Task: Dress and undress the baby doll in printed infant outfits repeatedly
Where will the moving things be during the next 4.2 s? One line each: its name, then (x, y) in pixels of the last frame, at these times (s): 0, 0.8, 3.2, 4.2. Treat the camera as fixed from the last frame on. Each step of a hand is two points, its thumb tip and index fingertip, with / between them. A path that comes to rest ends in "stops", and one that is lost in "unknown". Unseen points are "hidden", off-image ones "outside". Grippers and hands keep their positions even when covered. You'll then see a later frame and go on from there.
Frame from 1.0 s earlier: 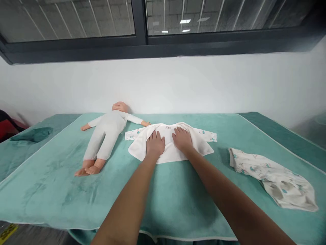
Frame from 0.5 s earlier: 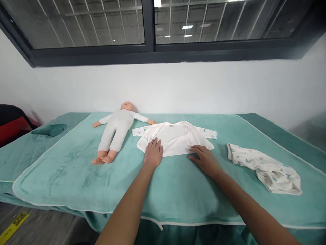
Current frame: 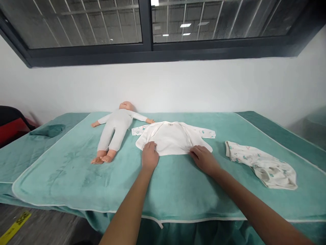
baby doll with white cloth body: (119, 123) (119, 123) (119, 124) (165, 118)
printed long-sleeve baby shirt: (173, 138) (175, 140) (150, 142) (150, 142)
left hand: (153, 152)/(157, 146) (153, 149)/(158, 148) (119, 148)/(111, 147) (172, 159)/(163, 153)
right hand: (191, 151)/(192, 153) (210, 124)/(211, 122) (121, 111)/(125, 113) (166, 102)/(165, 102)

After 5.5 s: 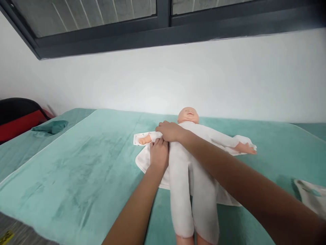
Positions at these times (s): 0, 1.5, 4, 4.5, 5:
printed long-sleeve baby shirt: (164, 174) (163, 162) (159, 158) (217, 175) (172, 147)
left hand: (165, 145)/(168, 142) (151, 138)/(152, 138) (163, 135)/(159, 136) (191, 133)/(193, 134) (159, 172)/(163, 154)
right hand: (163, 135)/(160, 135) (166, 134)/(177, 136) unknown

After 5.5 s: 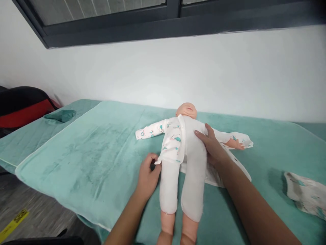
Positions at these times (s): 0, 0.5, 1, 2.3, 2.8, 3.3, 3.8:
baby doll with white cloth body: (187, 148) (188, 149) (187, 147) (172, 150) (188, 143) (182, 150) (182, 150)
printed long-sleeve baby shirt: (173, 142) (175, 143) (180, 141) (215, 152) (229, 148) (191, 140) (175, 140)
left hand: (161, 162)/(160, 165) (164, 165)/(166, 157) (170, 153)/(170, 162) (195, 128)/(198, 127) (211, 121)/(214, 122) (166, 126)/(166, 127) (161, 132)/(163, 135)
right hand: (195, 130)/(206, 125) (195, 132)/(206, 123) (194, 132)/(205, 123) (248, 124)/(231, 127) (224, 126)/(216, 121) (207, 129)/(201, 128) (180, 158)/(187, 144)

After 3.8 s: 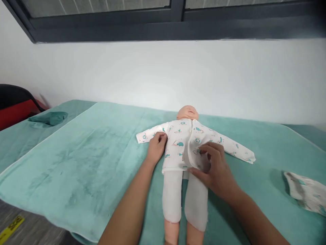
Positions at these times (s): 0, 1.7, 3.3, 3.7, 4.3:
baby doll with white cloth body: (185, 157) (185, 157) (185, 157) (185, 157) (198, 158)
printed long-sleeve baby shirt: (184, 144) (206, 157) stops
printed baby pants: (307, 193) hidden (232, 181) (237, 185) (251, 193)
left hand: (165, 136)/(167, 139) (171, 167)/(172, 156) (164, 164)/(165, 165) (165, 168)/(166, 169) (197, 206)/(179, 176)

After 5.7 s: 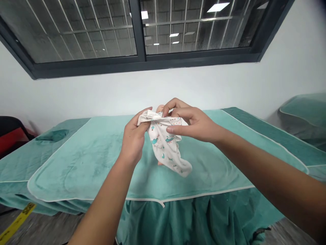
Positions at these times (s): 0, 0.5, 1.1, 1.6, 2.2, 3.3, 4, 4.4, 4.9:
printed baby pants: (167, 142) (171, 155) (163, 153) (161, 157) (159, 162) (164, 169) (167, 161) (169, 155) (171, 150)
left hand: (152, 119)/(152, 110) (158, 118)/(153, 121) (155, 121)/(154, 124) (165, 137)/(161, 139) (153, 131)/(161, 134) (166, 155)/(166, 155) (175, 149)/(174, 147) (173, 139)/(172, 136) (176, 137)/(176, 133)
right hand: (166, 131)/(173, 132) (162, 125)/(172, 128) (160, 131)/(157, 138) (161, 114)/(159, 123) (157, 129)/(156, 132) (173, 154)/(171, 156) (181, 145)/(180, 148) (182, 136)/(183, 139) (184, 135)/(179, 136)

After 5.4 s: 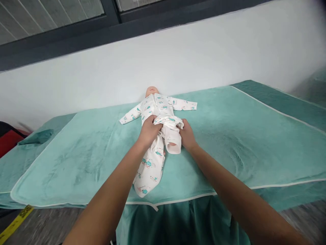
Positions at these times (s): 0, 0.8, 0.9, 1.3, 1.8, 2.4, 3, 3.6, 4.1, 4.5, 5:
printed baby pants: (159, 146) (153, 137) (151, 136) (152, 132) (150, 134) (148, 132) (151, 133) (150, 132) (153, 138) (161, 153) (157, 160)
left hand: (162, 126)/(162, 123) (153, 115)/(149, 117) (151, 112)/(148, 115) (148, 117)/(149, 118) (146, 114)/(150, 117) (143, 112)/(149, 114) (150, 124)/(154, 121) (148, 123)/(152, 124) (146, 122)/(150, 124) (150, 144)/(148, 144) (144, 157)/(146, 159)
right hand: (175, 126)/(176, 125) (153, 115)/(156, 117) (150, 119)/(152, 120) (154, 111)/(155, 112) (153, 117)/(150, 118) (148, 117)/(149, 119) (152, 111)/(148, 115) (151, 114)/(146, 118) (149, 129)/(145, 127) (154, 145)/(157, 144) (154, 145)/(158, 146)

